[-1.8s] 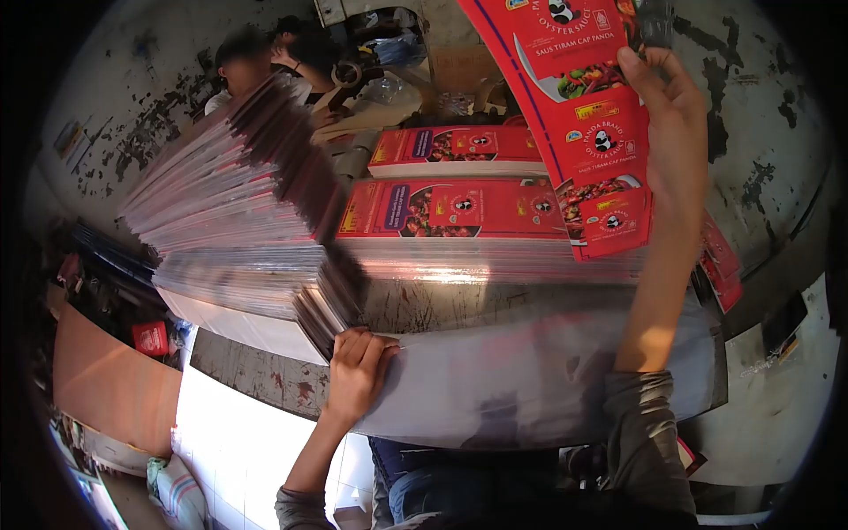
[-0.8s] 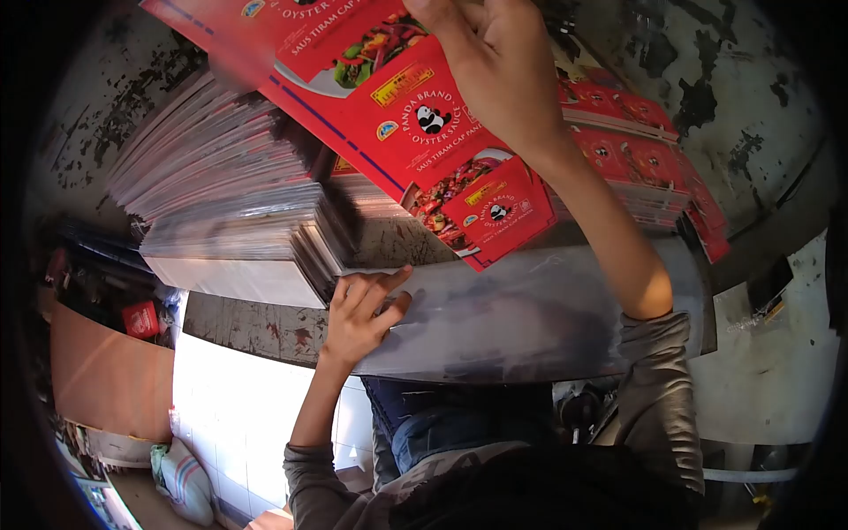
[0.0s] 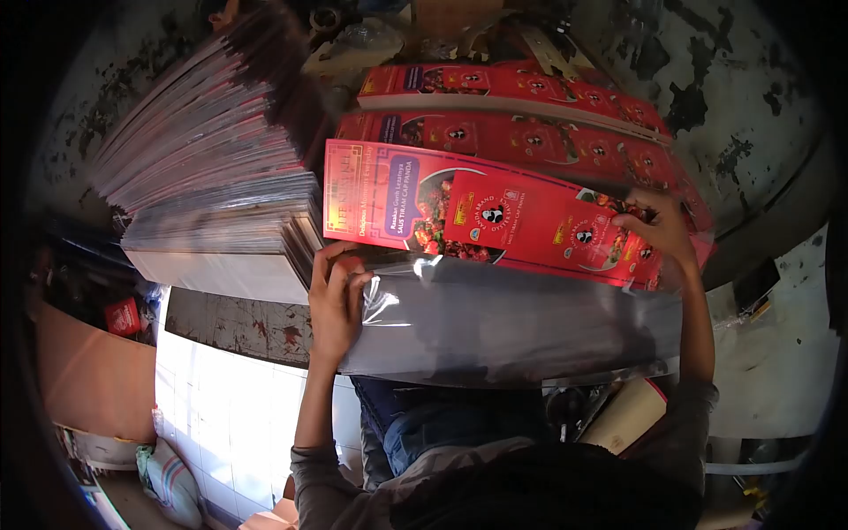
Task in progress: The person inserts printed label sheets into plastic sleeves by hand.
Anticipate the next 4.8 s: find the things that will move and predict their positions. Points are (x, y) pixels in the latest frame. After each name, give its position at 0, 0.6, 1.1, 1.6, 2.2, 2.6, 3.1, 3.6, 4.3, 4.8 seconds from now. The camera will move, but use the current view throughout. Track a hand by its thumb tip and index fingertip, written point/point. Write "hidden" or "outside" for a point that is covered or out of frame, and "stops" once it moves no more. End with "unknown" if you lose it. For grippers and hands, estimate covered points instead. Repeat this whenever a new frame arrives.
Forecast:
red printed label sheet: (530, 223) (510, 249) (521, 256) (527, 255) (557, 239) (644, 163) (689, 151) (687, 155) (669, 151) (687, 164)
clear plastic sleeve: (517, 311) (499, 302) (504, 297) (510, 294) (531, 283) (579, 201) (610, 180) (618, 179) (599, 183) (621, 193)
clear plastic sleeve: hidden (500, 362) (500, 362) (502, 356) (519, 340) (534, 342) (522, 329) (514, 351) (547, 320) (556, 308)
left hand: (365, 270)/(360, 262) (367, 267)/(335, 243) (364, 265)/(340, 260) (478, 393)/(511, 368) (499, 384)/(518, 379) (475, 278)/(465, 271) (414, 250)/(401, 246) (275, 283)/(269, 280) (439, 265)/(444, 233) (423, 246)/(423, 214)
right hand: (610, 223)/(625, 214) (550, 236)/(567, 220) (515, 240)/(543, 225) (521, 273)/(535, 217) (571, 257)/(567, 189) (654, 187)/(657, 118) (702, 174)/(706, 110) (701, 179)/(707, 114) (682, 174)/(683, 112) (700, 191)/(701, 127)

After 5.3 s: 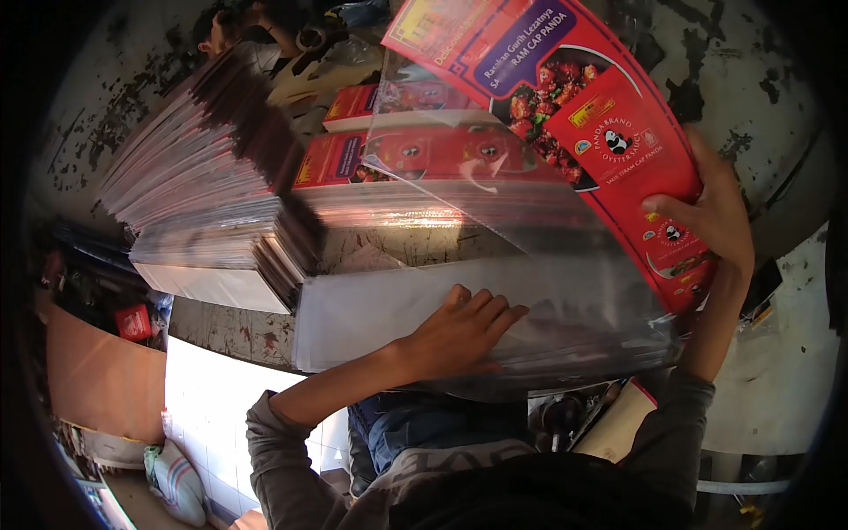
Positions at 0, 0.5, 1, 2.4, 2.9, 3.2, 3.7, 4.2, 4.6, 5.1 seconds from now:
red printed label sheet: (636, 179) (604, 126) (540, 198) (476, 180) (480, 176) (487, 164) (487, 183) (484, 186) (482, 186) (482, 198)
clear plastic sleeve: (556, 205) (529, 195) (482, 264) (440, 249) (476, 265) (472, 254) (437, 255) (435, 254) (435, 254) (444, 257)
clear plastic sleeve: (504, 325) (501, 310) (459, 338) stops
left hand: (496, 365)/(515, 320) (489, 267)/(486, 248) (257, 237)/(276, 195) (319, 222)/(341, 236) (323, 231)/(340, 245) (312, 223)/(332, 238) (314, 217)/(341, 230) stops
right hand: (650, 205)/(656, 134) (621, 143)/(619, 44) (565, 205)/(547, 127) (438, 168)/(461, 127) (411, 164)/(434, 112) (427, 158)/(449, 109) (447, 172)/(465, 131) (453, 168)/(462, 128) (448, 176)/(460, 132) (443, 189)/(457, 149)

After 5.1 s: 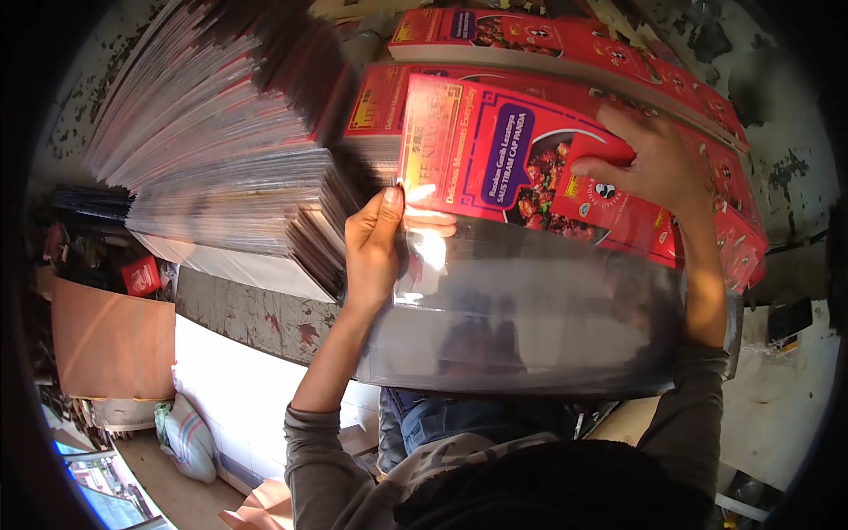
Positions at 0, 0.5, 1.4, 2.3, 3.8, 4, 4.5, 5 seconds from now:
red printed label sheet: (625, 196) (656, 187) (627, 230) (581, 305) (580, 321) (582, 321) (585, 326) (603, 145)
clear plastic sleeve: (570, 262) (608, 234) (613, 239) (582, 299) (582, 313) (584, 313) (587, 318) (604, 136)
left hand: (389, 190)/(422, 206) (411, 191)/(448, 201) (395, 188)/(420, 208) (466, 302)/(468, 241) (451, 275)/(439, 257) (452, 268)/(441, 257) (453, 257)/(437, 252) (447, 56)/(417, 18)
right hand: (577, 170)/(600, 122) (606, 147)/(616, 106) (568, 218)/(541, 141) (645, 325)/(678, 262) (660, 298)/(691, 289) (668, 292)/(688, 292) (685, 276)/(699, 290) (718, 98)/(733, 96)

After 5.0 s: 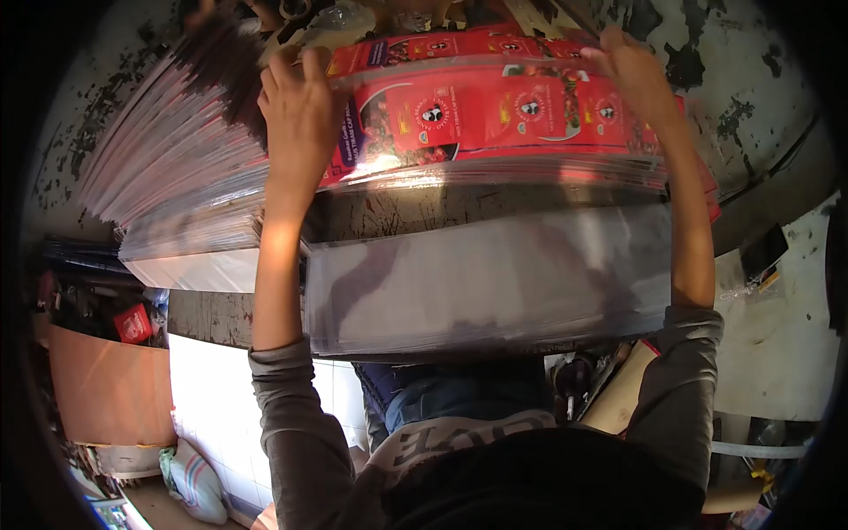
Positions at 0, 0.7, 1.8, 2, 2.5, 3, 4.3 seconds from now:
red printed label sheet: (470, 44) (470, 44) (481, 45) (478, 52) (463, 39) (513, 274) (521, 256)
left hand: (348, 81)/(322, 59) (411, 164)/(405, 117) (424, 253)/(428, 204) (447, 323)/(454, 269) (446, 321)/(447, 267) (436, 326)/(431, 292) (394, 300)/(372, 261)
right hand: (592, 49)/(610, 42) (522, 70)/(529, 48) (543, 70)/(537, 57) (540, 74)/(534, 59) (605, 89)/(565, 54) (574, 332)/(576, 261) (557, 290)/(584, 209)

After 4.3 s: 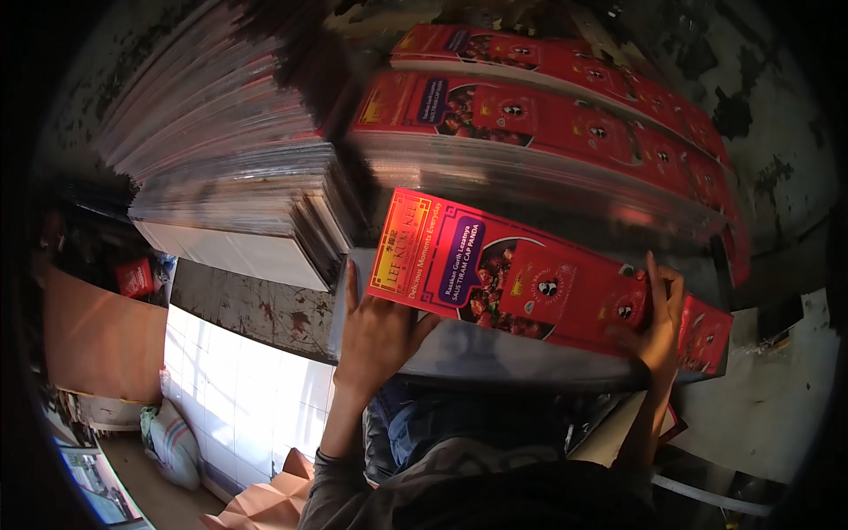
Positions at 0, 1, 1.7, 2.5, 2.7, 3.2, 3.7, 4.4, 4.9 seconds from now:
red printed label sheet: (586, 297) (633, 276) (334, 129) (516, 233) (585, 241) (590, 253) (601, 264) (604, 255) (588, 237)
clear plastic sleeve: (517, 355) (544, 324) (566, 331) (544, 340) (544, 334) (538, 334) (546, 339) (551, 334) (540, 317)
left hand: (438, 317)/(422, 272) (419, 292)/(417, 288) (454, 292)/(451, 286) (390, 265)/(374, 256) (394, 278)/(366, 269) (432, 341)/(422, 283) (434, 333)/(428, 279) (399, 271)/(382, 261) (387, 234)/(400, 233)
right hand: (604, 332)/(648, 257) (676, 290)/(707, 287) (449, 102)/(504, 61) (556, 219)/(584, 195) (611, 225)/(643, 214) (614, 234)/(641, 228) (626, 247)/(655, 239) (633, 240)/(657, 237) (615, 234)/(650, 215)

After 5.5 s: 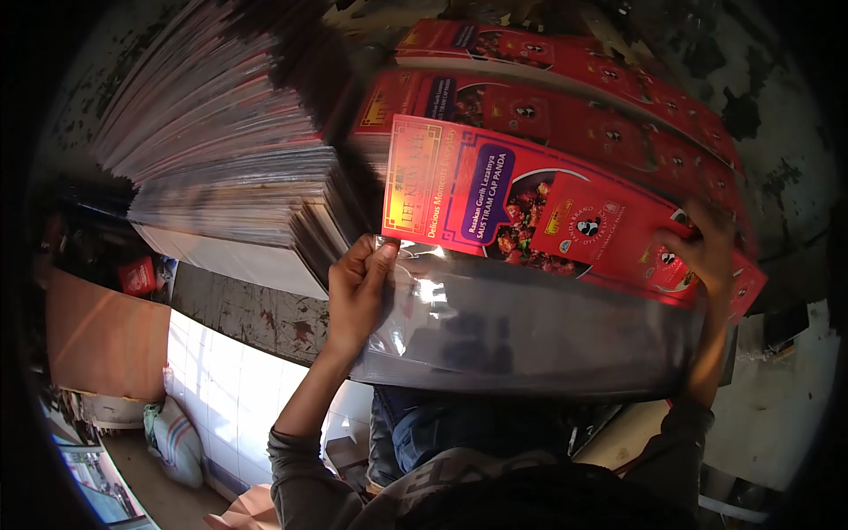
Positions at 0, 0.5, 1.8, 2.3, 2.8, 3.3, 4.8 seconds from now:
red printed label sheet: (629, 244) (631, 249) (631, 249) (631, 251) (605, 270) (591, 278) (589, 271)
clear plastic sleeve: (543, 325) (549, 324) (549, 325) (549, 323) (571, 292) (575, 291) (587, 278)
left hand: (388, 245)/(400, 249) (393, 242)/(403, 249) (395, 249)/(406, 257) (390, 246)/(402, 253) (390, 244)/(396, 251) (535, 357)/(582, 328) (257, 394)/(261, 374)
right hand: (647, 237)/(684, 224) (650, 241)/(686, 228) (650, 238)/(685, 228) (650, 243)/(688, 234) (630, 259)/(656, 240) (610, 262)/(624, 252) (335, 487)/(325, 483)

